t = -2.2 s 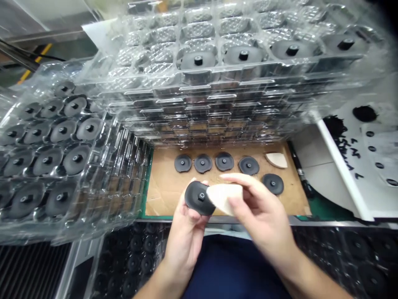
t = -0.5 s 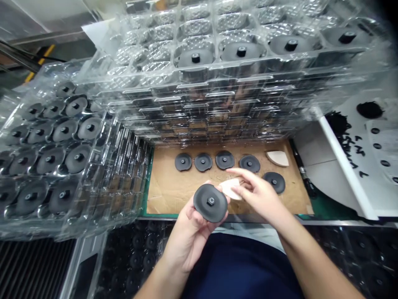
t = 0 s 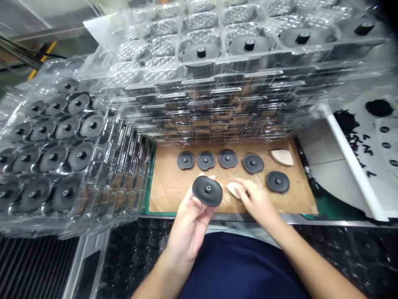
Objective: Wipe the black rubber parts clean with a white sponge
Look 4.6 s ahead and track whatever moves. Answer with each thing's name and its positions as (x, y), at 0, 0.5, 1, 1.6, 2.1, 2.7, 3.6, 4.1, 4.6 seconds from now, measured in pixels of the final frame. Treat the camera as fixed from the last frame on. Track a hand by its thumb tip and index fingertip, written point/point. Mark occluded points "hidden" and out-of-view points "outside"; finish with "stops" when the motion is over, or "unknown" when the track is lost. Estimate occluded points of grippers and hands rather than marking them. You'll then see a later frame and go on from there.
black oval rubber part: (207, 191) (207, 206) (214, 199) (214, 200) (211, 193) (220, 210) (223, 223) (216, 208) (212, 193)
white wedge sponge: (235, 189) (203, 190) (249, 197) (248, 201) (249, 202) (218, 194) (228, 194) (231, 194) (231, 188)
left hand: (200, 194)/(203, 177) (216, 205)/(211, 183) (207, 205)/(207, 175) (206, 206)/(207, 176) (197, 196)/(207, 176) (221, 205)/(218, 184) (214, 228)/(225, 201) (199, 213)/(218, 187) (205, 195)/(210, 178)
right hand: (237, 187)/(230, 183) (219, 197)/(202, 186) (247, 190)/(238, 183) (246, 195)/(237, 188) (247, 197)/(238, 189) (235, 200)/(223, 185) (223, 206)/(204, 210) (234, 186)/(227, 182) (231, 189)/(229, 184)

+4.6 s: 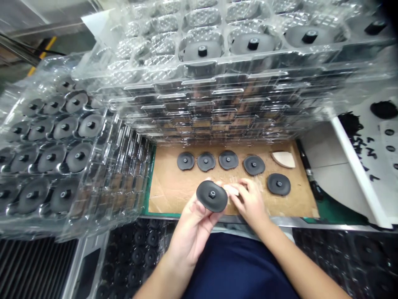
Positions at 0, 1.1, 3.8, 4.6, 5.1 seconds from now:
black oval rubber part: (212, 196) (216, 207) (216, 213) (204, 218) (217, 221)
white wedge sponge: (231, 190) (229, 227) (209, 190) (197, 198) (209, 199)
left hand: (204, 199)/(210, 181) (224, 222)/(209, 185) (215, 233)/(208, 189) (208, 214)/(209, 193) (207, 223)/(215, 189)
right hand: (231, 191)/(228, 186) (230, 217)/(216, 216) (233, 197)/(212, 199) (208, 206)/(194, 200) (234, 196)/(211, 204)

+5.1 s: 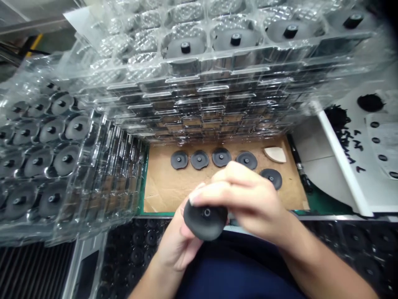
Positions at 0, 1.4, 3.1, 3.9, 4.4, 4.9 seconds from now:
black oval rubber part: (206, 218) (210, 221) hidden (199, 211) (195, 210) (189, 208)
white wedge sponge: (195, 197) (217, 196) (179, 202) (205, 198) (179, 193) (225, 197)
left hand: (195, 220)/(206, 187) (200, 235)/(214, 195) unknown
right hand: (219, 192)/(198, 201) (232, 198)/(211, 202) (206, 201)/(185, 203) (211, 198)/(189, 200) (206, 201)/(185, 200) (224, 195)/(217, 190)

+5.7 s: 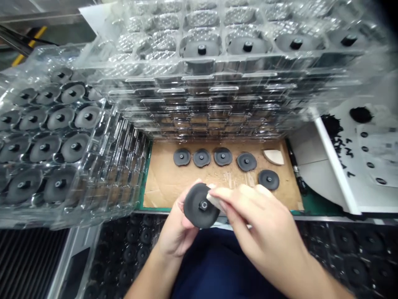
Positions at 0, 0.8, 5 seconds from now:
black oval rubber part: (201, 206) (188, 220) hidden
white wedge sponge: (215, 201) (218, 190) (219, 189)
left hand: (193, 222)/(198, 183) (167, 225)/(199, 197) unknown
right hand: (224, 205)/(208, 200) (226, 189)/(217, 188) outside

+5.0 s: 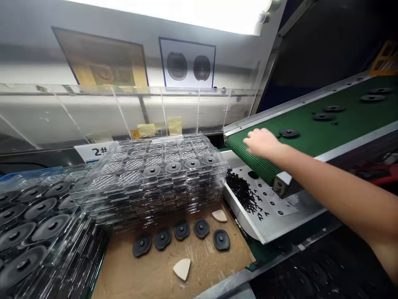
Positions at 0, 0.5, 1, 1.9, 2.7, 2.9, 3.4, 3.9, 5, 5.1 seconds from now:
black oval rubber part: hidden (250, 134) outside (149, 263) (153, 264) (156, 265) (153, 280) (158, 266) (151, 264) (147, 261)
white wedge sponge: (182, 268) (182, 268) (182, 268) (182, 267) (170, 257) (170, 248) (169, 261) (174, 243) (165, 268) (187, 251)
right hand: (244, 150)/(245, 146) (245, 149)/(244, 138) outside (184, 272)/(183, 266) (173, 274)/(163, 265) (172, 266)/(162, 263) (173, 267)/(161, 268) (177, 268)/(167, 263) (172, 266)/(166, 262) (188, 254)/(186, 256)

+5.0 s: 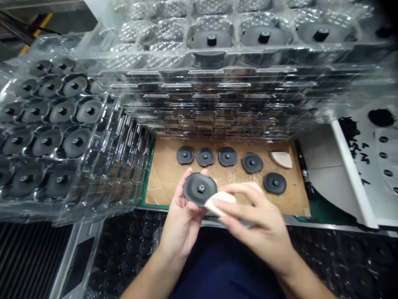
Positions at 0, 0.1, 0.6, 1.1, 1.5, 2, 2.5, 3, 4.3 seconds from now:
black oval rubber part: (200, 189) (193, 183) (206, 185) (212, 201) (221, 198) (206, 183) (197, 182) (204, 188) hidden
white wedge sponge: (220, 203) (244, 187) (248, 189) (217, 221) (241, 205) (223, 206) (232, 196) (245, 180) (207, 214)
left hand: (197, 201)/(191, 171) (188, 192)/(187, 167) (200, 191)/(203, 171) (222, 205)/(214, 178) (222, 213)/(215, 176) (203, 187)/(195, 163) (187, 182)/(191, 163) (199, 197)/(202, 171) unknown
right hand: (226, 201)/(219, 192) (245, 191)/(237, 187) (242, 190)/(235, 181) (217, 214)/(204, 215) (238, 214)/(226, 213) (231, 197)/(220, 195) (228, 202)/(226, 189) (238, 187)/(232, 176) (222, 200)/(200, 207)

